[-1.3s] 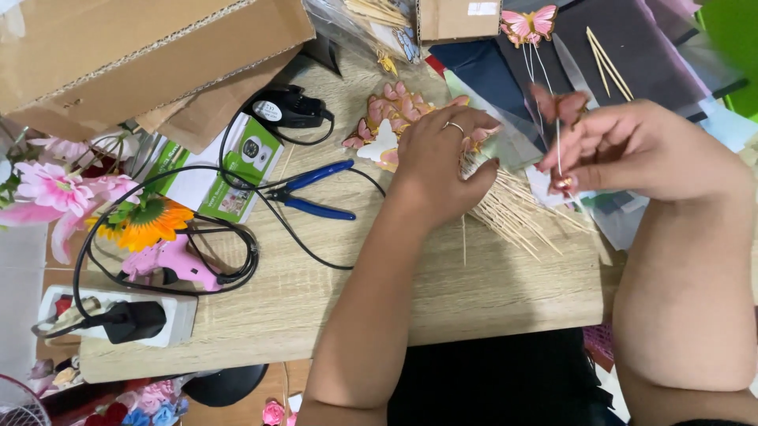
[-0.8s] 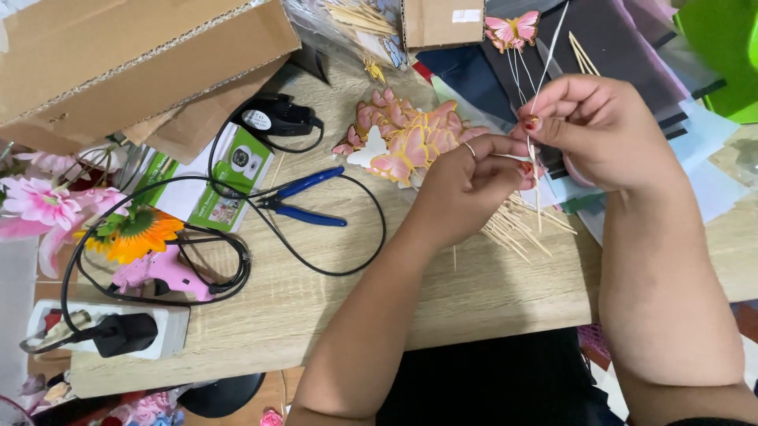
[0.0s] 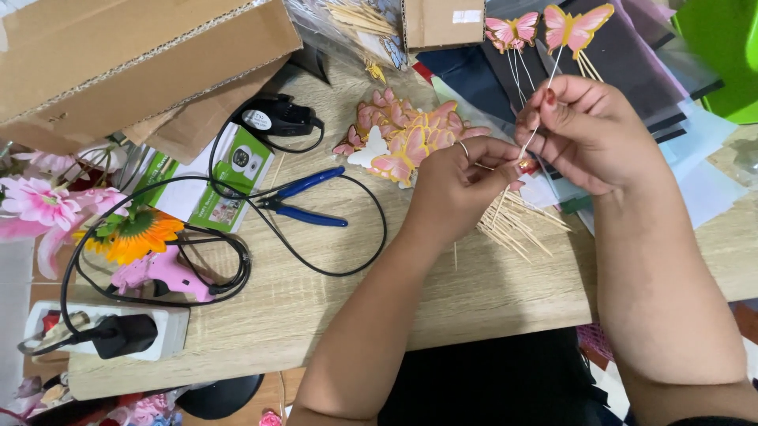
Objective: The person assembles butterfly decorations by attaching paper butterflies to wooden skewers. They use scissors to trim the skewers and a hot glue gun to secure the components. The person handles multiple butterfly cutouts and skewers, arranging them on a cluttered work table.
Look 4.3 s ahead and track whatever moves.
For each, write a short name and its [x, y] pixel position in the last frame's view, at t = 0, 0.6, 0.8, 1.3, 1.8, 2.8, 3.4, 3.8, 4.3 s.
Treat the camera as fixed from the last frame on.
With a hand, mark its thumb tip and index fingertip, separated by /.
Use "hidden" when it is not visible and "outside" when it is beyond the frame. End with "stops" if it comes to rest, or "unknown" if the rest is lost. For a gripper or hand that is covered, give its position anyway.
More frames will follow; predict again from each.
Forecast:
pink paper butterfly on white wire: [572, 30] [546, 27] [562, 27] [553, 33] [554, 46] [564, 45] [567, 7] [550, 2] [581, 15]
wooden skewer: [506, 193] [506, 193] [507, 193] [510, 192] [508, 199] [506, 198] [502, 155] [495, 144] [481, 141]
left hand: [516, 167]/[519, 158] [513, 165]/[517, 155] [514, 167]/[518, 155] [515, 169]/[516, 157] [521, 174]/[519, 165] [520, 171]/[518, 160] [514, 163]/[509, 141] [507, 154]/[500, 132] [483, 152]/[480, 132]
right hand: [542, 110]/[535, 109] [523, 134]/[518, 120] [526, 132]/[520, 119] [527, 111]/[518, 114] [540, 98]/[533, 108] [545, 97]/[542, 104] [525, 116]/[522, 111] [510, 131]/[499, 121] [497, 130]/[496, 127]

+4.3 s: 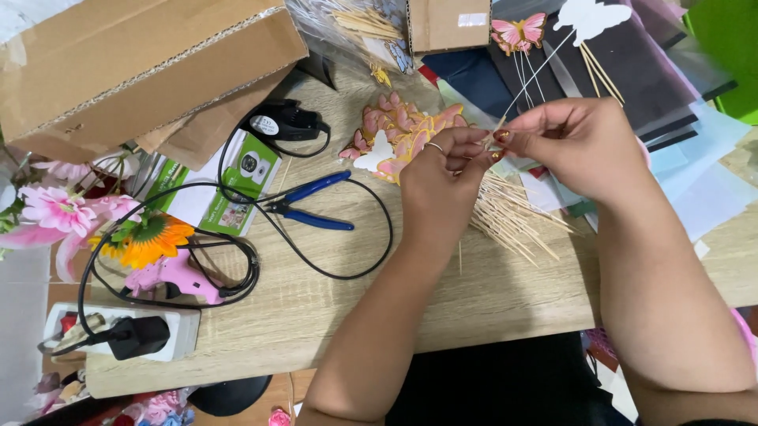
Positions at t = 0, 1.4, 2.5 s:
pink paper butterfly on white wire: [587, 20] [513, 26] [502, 11]
right hand: [503, 135]/[502, 132] [507, 142]/[509, 146] [522, 137]/[507, 143]

